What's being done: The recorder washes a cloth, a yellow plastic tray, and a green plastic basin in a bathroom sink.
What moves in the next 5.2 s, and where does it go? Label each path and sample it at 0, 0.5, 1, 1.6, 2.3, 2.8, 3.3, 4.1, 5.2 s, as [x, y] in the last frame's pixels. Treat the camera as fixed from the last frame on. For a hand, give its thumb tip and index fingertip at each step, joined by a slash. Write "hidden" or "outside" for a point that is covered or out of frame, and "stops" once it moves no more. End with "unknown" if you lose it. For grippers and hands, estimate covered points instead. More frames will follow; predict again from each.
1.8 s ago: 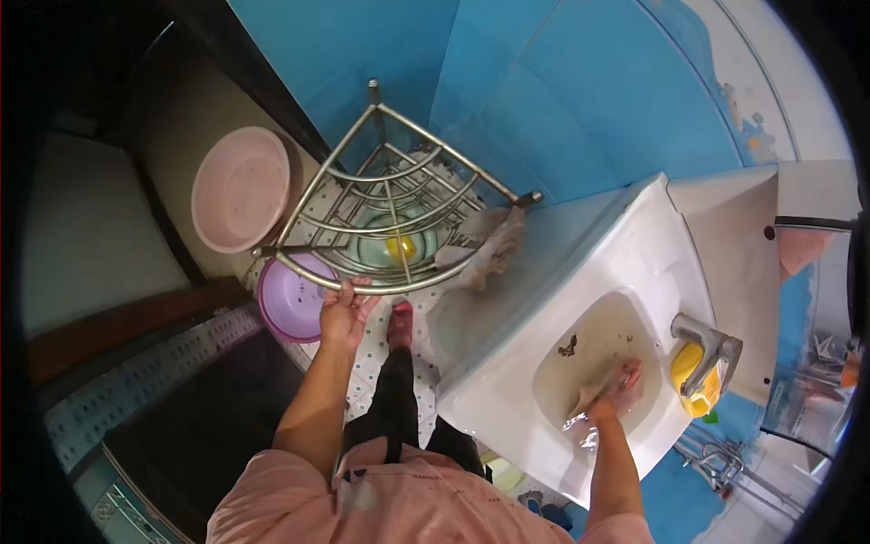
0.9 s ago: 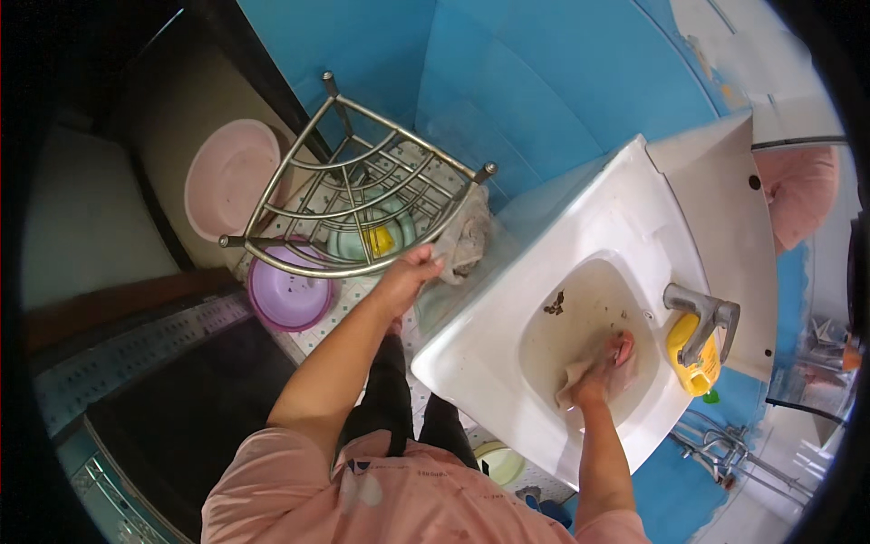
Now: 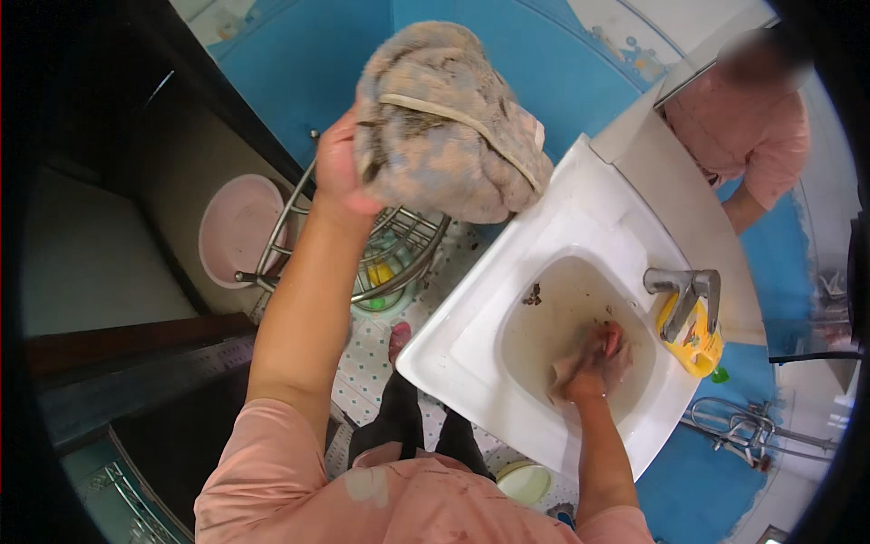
dirty peach and grey patterned towel: [449, 129] [327, 224] [459, 455] [657, 476] [652, 492] [700, 473] [697, 537] [643, 478] [591, 508]
left hand: [365, 97]/[413, 80] [73, 184]/[127, 60] unknown
right hand: [563, 381]/[602, 346] [476, 392]/[482, 317] [787, 486]/[798, 424] unknown

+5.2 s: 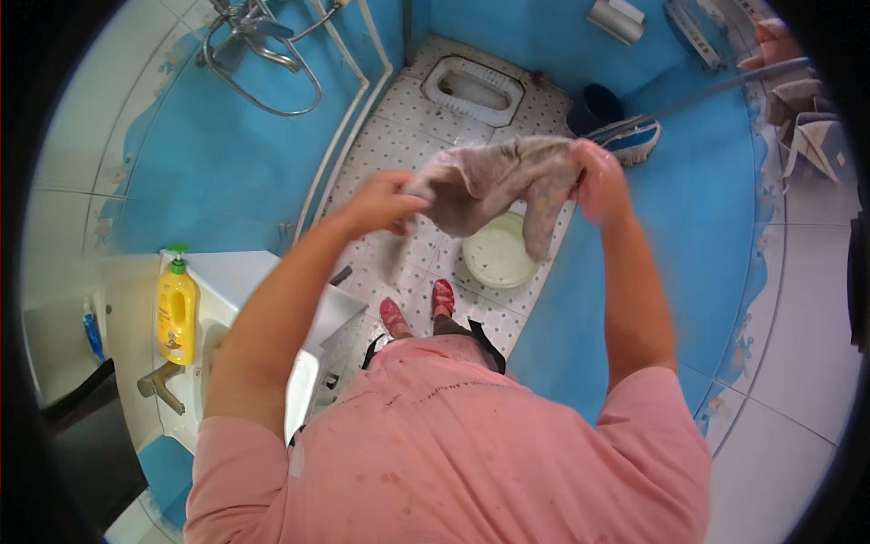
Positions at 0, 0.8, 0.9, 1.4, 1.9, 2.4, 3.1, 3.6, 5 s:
metal corner rack: [273, 523] [273, 523] [273, 523] [273, 523] [273, 523] [272, 508] [281, 450] stops
dirty peach and grey patterned towel: [496, 184] [500, 258] stops
mint green plastic basin: [331, 433] [331, 433] [331, 433] [331, 433] [331, 433] [331, 433] [331, 433] [331, 433] [370, 490]
translucent yellow plastic tray: hidden hidden hidden hidden [327, 428] [327, 428] [327, 428] [327, 428] [368, 488]
small green ball: [335, 434] [335, 434] [335, 434] [335, 434] [335, 434] [335, 434] [335, 434] [335, 434] [384, 508]
left hand: [423, 207]/[427, 197] [231, 323]/[239, 317] [215, 392]/[222, 386] [333, 498]/[334, 496] [327, 487]/[329, 481] [301, 497]/[298, 491] [327, 482]/[322, 480] [375, 403]/[379, 402] [428, 466]/[422, 465]
right hand: [578, 148]/[569, 152] [508, 284]/[507, 271] [491, 276]/[485, 261] [344, 341]/[339, 336] [308, 452]/[275, 450] [307, 441]/[277, 446] [295, 443]/[267, 440] [275, 415]/[223, 392] [284, 434]/[252, 431]

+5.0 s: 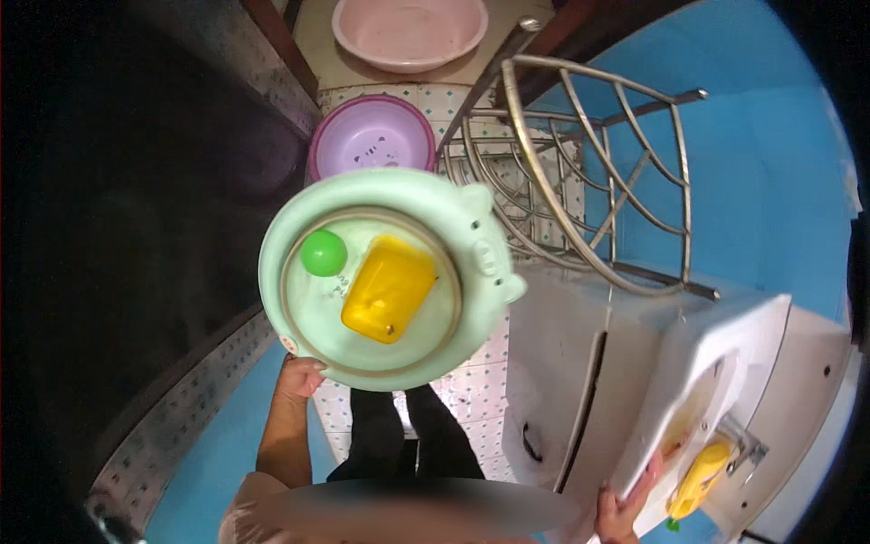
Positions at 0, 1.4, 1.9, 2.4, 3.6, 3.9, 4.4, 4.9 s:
mint green plastic basin: [381, 283] hidden outside outside outside hidden hidden outside
translucent yellow plastic tray: [390, 288] hidden outside hidden hidden hidden hidden hidden
left hand: [318, 366]/[320, 333] outside unknown
right hand: [602, 487]/[653, 453] outside unknown

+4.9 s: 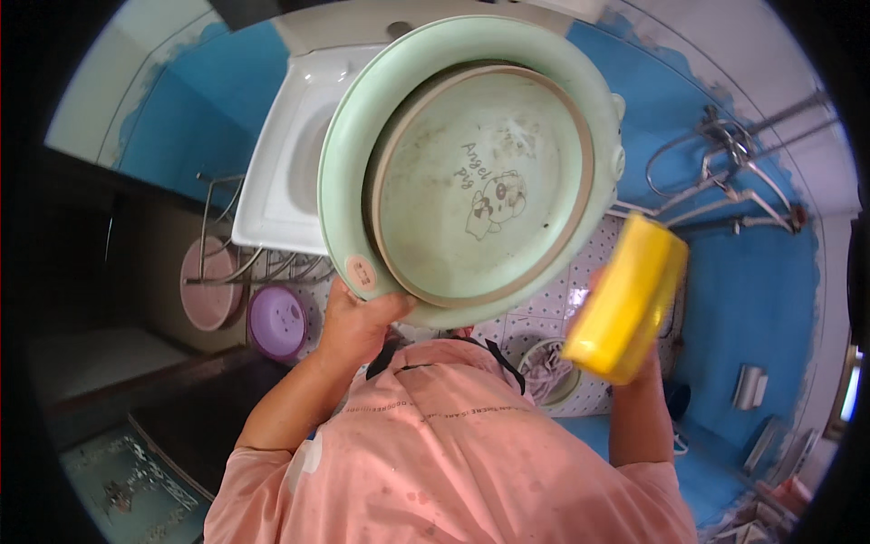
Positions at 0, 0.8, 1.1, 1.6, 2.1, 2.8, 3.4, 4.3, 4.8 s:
mint green plastic basin: [476, 177] [613, 254] [550, 238] [322, 209] [204, 212] [226, 235] [223, 220] stops
translucent yellow plastic tray: [636, 301] [749, 320] [754, 285] [646, 230] [542, 197] [410, 175] [382, 174] [387, 174] [385, 181]
opaque yellow plastic tray: [605, 292] hidden hidden [623, 227] [517, 202] [390, 200] [365, 170] [370, 177] [372, 180]
small green ball: hidden hidden hidden [631, 293] [529, 258] [418, 200] [402, 185] [367, 216] [367, 216]
left hand: [406, 299]/[408, 261] [503, 285]/[536, 287] [397, 325]/[395, 309] [254, 295]/[249, 280] [189, 281]/[175, 268] [248, 281]/[239, 267] [371, 170]/[357, 168] [373, 162]/[369, 165] [376, 178]/[374, 166]
right hand: [639, 300]/[601, 270] [708, 325]/[698, 299] [709, 292]/[695, 260] [651, 250]/[625, 237] [545, 216]/[523, 209] [412, 182]/[419, 184] [382, 175]/[387, 177] [394, 179]/[404, 183] [397, 159]/[412, 173]

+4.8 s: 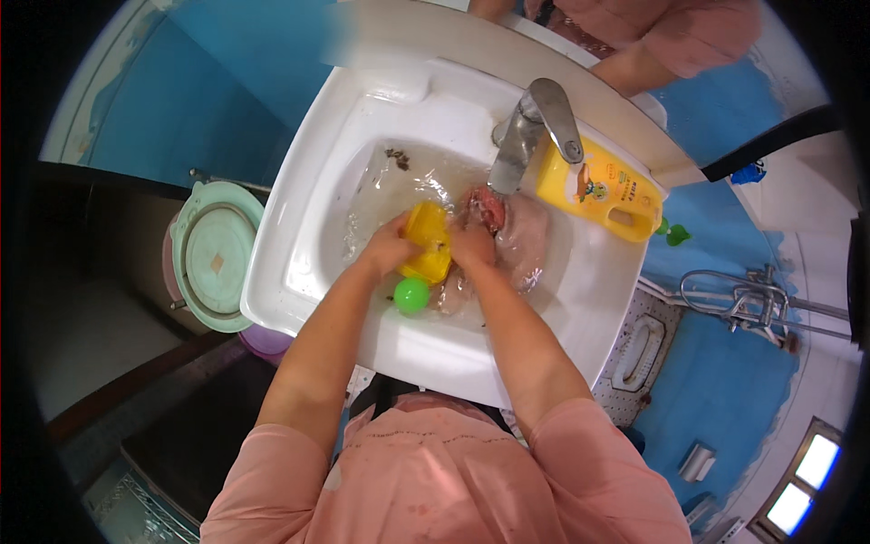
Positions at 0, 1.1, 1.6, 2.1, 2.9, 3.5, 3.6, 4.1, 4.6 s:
translucent yellow plastic tray: [431, 242] [435, 238] [452, 242] [440, 246] [467, 255] [482, 260] [478, 264] [514, 294] [521, 308]
opaque yellow plastic tray: [415, 237] [419, 228] [438, 238] [417, 240] [421, 222] [392, 230] [396, 241] [400, 269] [415, 269]
left hand: [424, 247]/[420, 218] [426, 225]/[443, 223] [433, 233]/[435, 219] [410, 244]/[414, 217] [419, 260]/[414, 224] [400, 254]/[393, 226] [392, 237]/[395, 227] [338, 255]/[410, 232] [377, 259]/[410, 238]
right hand: [451, 218]/[461, 229] [430, 234]/[452, 220] [435, 243]/[452, 212] [472, 249]/[467, 213] [482, 279]/[484, 235] [499, 273]/[514, 231] [494, 277]/[512, 237] [531, 296]/[535, 254] [545, 310]/[546, 260]

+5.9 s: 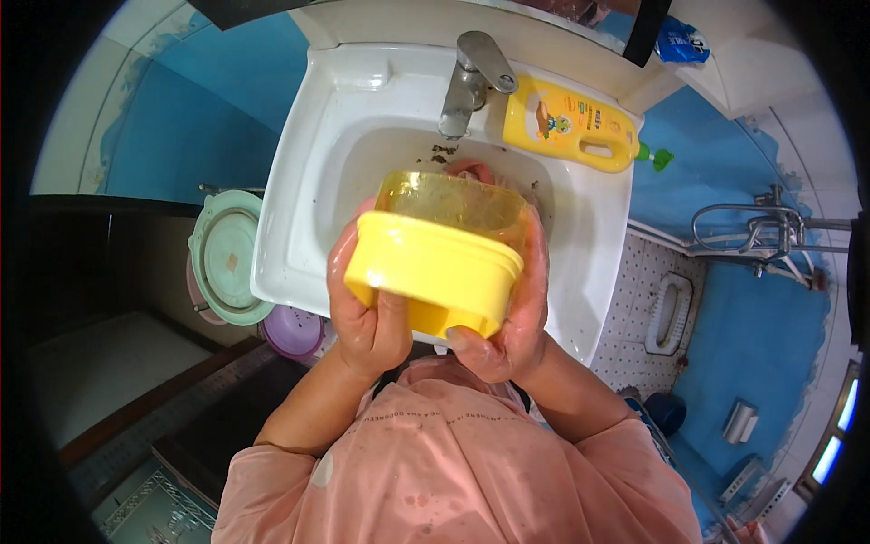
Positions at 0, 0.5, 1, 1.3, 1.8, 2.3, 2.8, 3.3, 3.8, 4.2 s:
translucent yellow plastic tray: [451, 211] [420, 224] [400, 273] [395, 255] [386, 339] [400, 380] [417, 423] [395, 295] [363, 259] [347, 239]
opaque yellow plastic tray: [435, 272] [442, 299] [458, 219] [428, 229] [388, 304] [415, 341] [417, 324] [418, 240] [360, 230] [390, 226]
wet pink cloth: [478, 174] [478, 174] [478, 174] [478, 174] [478, 174] [478, 174] [478, 174] [478, 174] [488, 203] [492, 224]
left hand: [396, 275]/[366, 220] [371, 296]/[361, 191] [361, 233]/[373, 199] [379, 230]/[359, 181] [352, 294]/[338, 248] [381, 300]/[330, 252] [402, 299]/[376, 281] [391, 294]/[405, 219] [333, 244]/[347, 228] [380, 251]/[379, 221]
right hand: [438, 331]/[521, 206] [487, 298]/[506, 208] [485, 221]/[487, 189] [434, 295]/[462, 194] [405, 334]/[430, 270] [439, 370]/[455, 417] [442, 342]/[457, 319] [440, 267]/[427, 253] [480, 247]/[487, 212] [500, 233]/[500, 223]

